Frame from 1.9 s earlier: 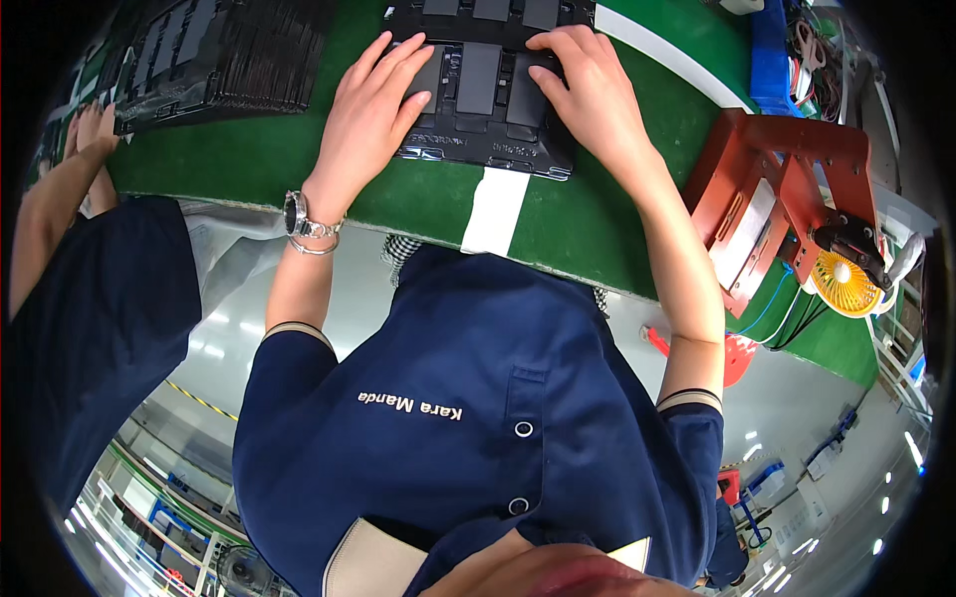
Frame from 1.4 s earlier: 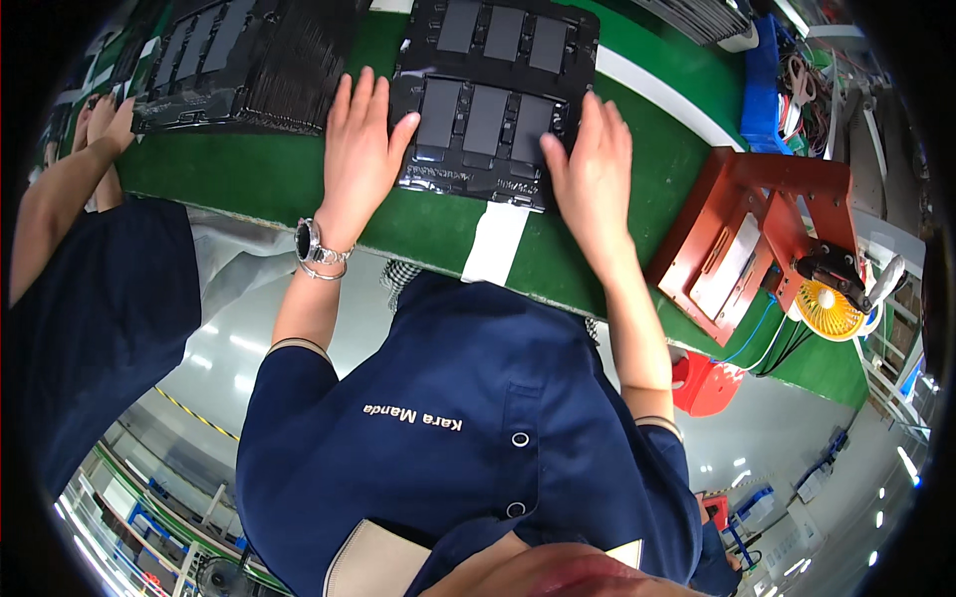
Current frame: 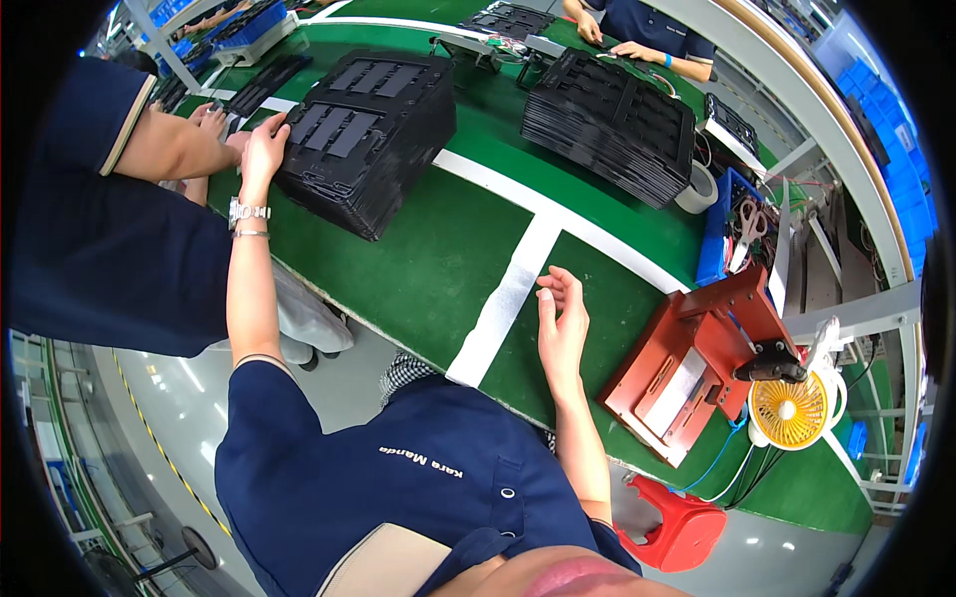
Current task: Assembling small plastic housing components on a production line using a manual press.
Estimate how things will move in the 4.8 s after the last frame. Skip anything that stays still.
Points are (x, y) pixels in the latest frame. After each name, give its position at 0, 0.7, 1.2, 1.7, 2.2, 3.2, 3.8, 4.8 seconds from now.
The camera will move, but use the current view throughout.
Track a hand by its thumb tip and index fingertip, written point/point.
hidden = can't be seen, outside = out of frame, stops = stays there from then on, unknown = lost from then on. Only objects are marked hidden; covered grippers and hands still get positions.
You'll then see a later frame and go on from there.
black plastic tray holding six housings: (356, 107) (368, 112) (408, 134) (359, 109) (336, 83) (369, 74) (365, 65) (341, 54)
tall stack of black plastic trays: (373, 157) (373, 157) (380, 160) (353, 135) (350, 110) (368, 110) (369, 100) (354, 84)
left hand: (290, 124)/(285, 109) (308, 151)/(298, 137) (424, 260)/(378, 201) (284, 159)/(278, 145) (258, 116)/(259, 103) (277, 137)/(284, 133) (278, 122)/(284, 119) (382, 123)/(375, 102)
right hand: (544, 291)/(553, 271) (543, 280)/(543, 267) (556, 168)/(542, 162) (422, 192)/(434, 178) (333, 164)/(369, 134) (448, 70)/(439, 73) (446, 69)/(446, 72) (660, 142)/(684, 139)

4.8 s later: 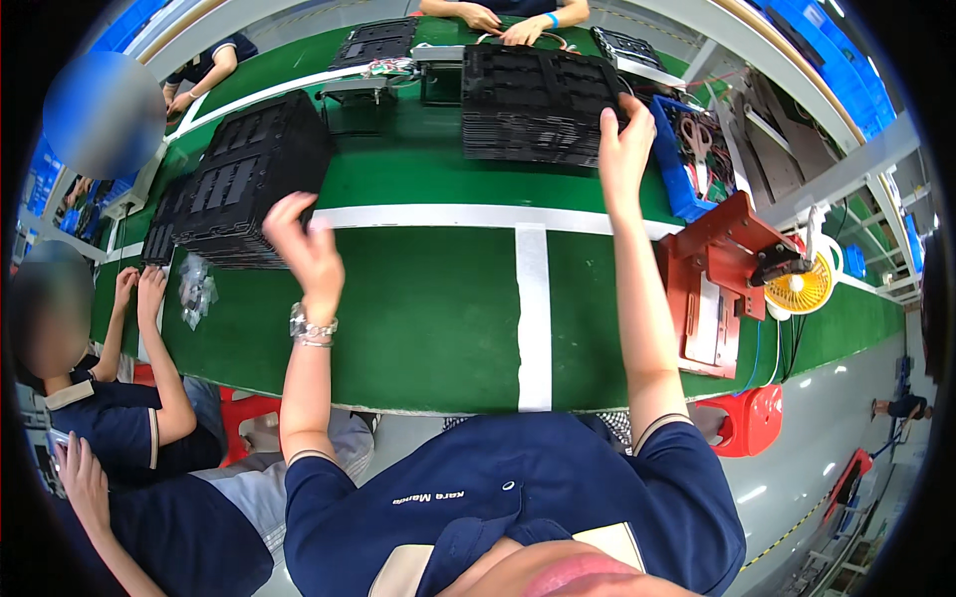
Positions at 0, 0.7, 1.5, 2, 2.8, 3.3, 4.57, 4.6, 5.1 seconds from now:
shorter stack of black plastic trays: (541, 104) (540, 109) (470, 233) (516, 235) stops
bunch of dark plastic housings: hidden hidden (517, 198) (549, 181) (546, 182) (551, 181) (562, 254) (578, 250) (690, 303)
bunch of dark plastic housings: hidden hidden (484, 167) (477, 185) (475, 176) (479, 178) (511, 246) (511, 247) (563, 228)
left hand: (320, 215)/(301, 195) (468, 98)/(473, 108) (417, 307)/(418, 290) (522, 342)/(546, 334) (506, 363)/(518, 350) (472, 185)/(486, 157) (486, 275)/(517, 247) (490, 278)/(519, 250) (549, 246)/(568, 220)
right hand: (601, 110)/(619, 97) (622, 118)/(608, 120) (563, 197)/(574, 179) (567, 154)/(568, 150) (568, 159)/(584, 129) (549, 170)/(551, 162) (588, 262)/(578, 236) (598, 267)/(589, 239) (692, 312)/(694, 291)

